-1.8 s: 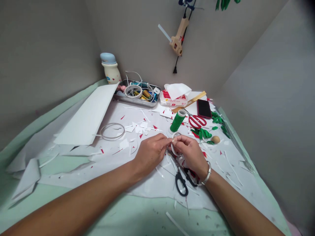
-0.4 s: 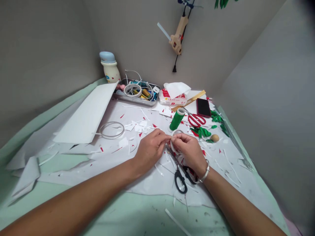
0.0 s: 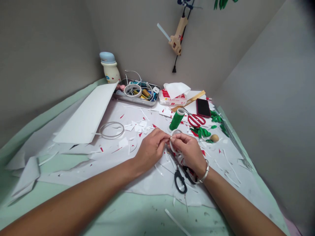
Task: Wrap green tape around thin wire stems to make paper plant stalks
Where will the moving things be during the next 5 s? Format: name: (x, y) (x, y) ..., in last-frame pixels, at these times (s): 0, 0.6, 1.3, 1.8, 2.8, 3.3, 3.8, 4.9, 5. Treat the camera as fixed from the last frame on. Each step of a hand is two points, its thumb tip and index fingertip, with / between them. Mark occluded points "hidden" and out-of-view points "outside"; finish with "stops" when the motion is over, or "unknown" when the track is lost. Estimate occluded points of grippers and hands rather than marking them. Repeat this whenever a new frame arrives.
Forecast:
thin white tape roll: (176, 142) (176, 141) (173, 149) (172, 149) (170, 154) (167, 153) (168, 155) (166, 158) (165, 158)
left hand: (166, 140)/(172, 141) (167, 137)/(169, 142) (169, 137)/(170, 141) (169, 134)/(168, 138) (168, 133)/(165, 142) (167, 131)/(167, 139) (169, 135)/(167, 139) stops

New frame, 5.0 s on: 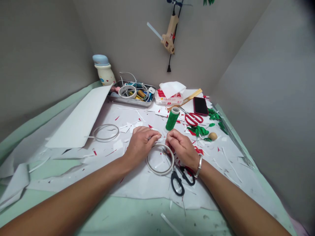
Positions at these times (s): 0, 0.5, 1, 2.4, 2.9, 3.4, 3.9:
thin white tape roll: (160, 159) (160, 162) (161, 161) (162, 161) (162, 161) (162, 159) (157, 147)
left hand: (161, 136)/(161, 139) (159, 138)/(158, 145) (162, 138)/(161, 143) (160, 137)/(161, 143) (160, 137)/(163, 141) (158, 132)/(159, 135) (152, 126)/(153, 125)
right hand: (170, 138)/(170, 144) (170, 136)/(168, 142) (170, 135)/(168, 141) (165, 141)/(162, 128) (169, 134)/(166, 136) (173, 132)/(172, 129) (177, 184)/(177, 169)

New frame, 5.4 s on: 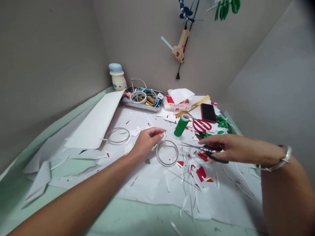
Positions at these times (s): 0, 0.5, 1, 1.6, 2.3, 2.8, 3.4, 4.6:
black-handled scissors: (205, 149) (193, 150) (192, 151) (194, 144) (192, 143) (189, 147) (178, 147) (173, 142)
right hand: (211, 156)/(199, 145) (200, 155)/(187, 149) (197, 157)/(186, 151) (199, 150)/(189, 143) (198, 150)/(186, 141) (193, 151)/(179, 146) (180, 144)/(176, 153) (175, 137)/(169, 142)

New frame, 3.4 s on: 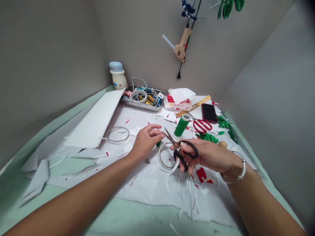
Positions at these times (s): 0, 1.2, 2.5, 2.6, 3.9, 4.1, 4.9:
black-handled scissors: (178, 147) (174, 142) (185, 141) (185, 142) (174, 145) (175, 146) (177, 142)
left hand: (166, 135)/(162, 128) (168, 136)/(164, 133) (161, 130)/(159, 128) (161, 130)/(159, 128) (165, 133)/(163, 134) (165, 133)/(163, 134) (162, 131)/(161, 133)
right hand: (180, 145)/(176, 154) (175, 137)/(169, 142) (187, 142)/(185, 152) (186, 143)/(183, 152) (172, 148)/(167, 145) (173, 147)/(167, 147) (180, 146)/(178, 141)

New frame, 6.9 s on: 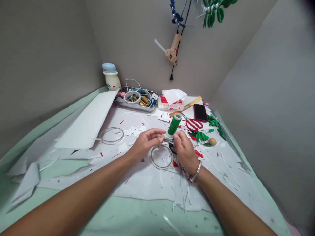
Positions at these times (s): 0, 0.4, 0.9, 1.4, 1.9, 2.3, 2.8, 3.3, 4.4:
green leaf on wire stem: (165, 139) (162, 138) (161, 130) (167, 131) (170, 136) (171, 135) stops
left hand: (164, 140)/(165, 134) (168, 144)/(169, 139) (166, 141)/(166, 142) (167, 144)/(165, 145) (167, 146)/(166, 144) (167, 146)/(167, 143) (170, 149)/(170, 146) (162, 136)/(169, 141) (168, 148)/(168, 147)
right hand: (175, 135)/(174, 140) (174, 134)/(172, 143) (169, 138)/(166, 146) (172, 135)/(171, 133) (174, 134)/(172, 137) (179, 132)/(173, 127) (176, 133)/(173, 133) (178, 131)/(177, 137) (175, 131)/(175, 139)

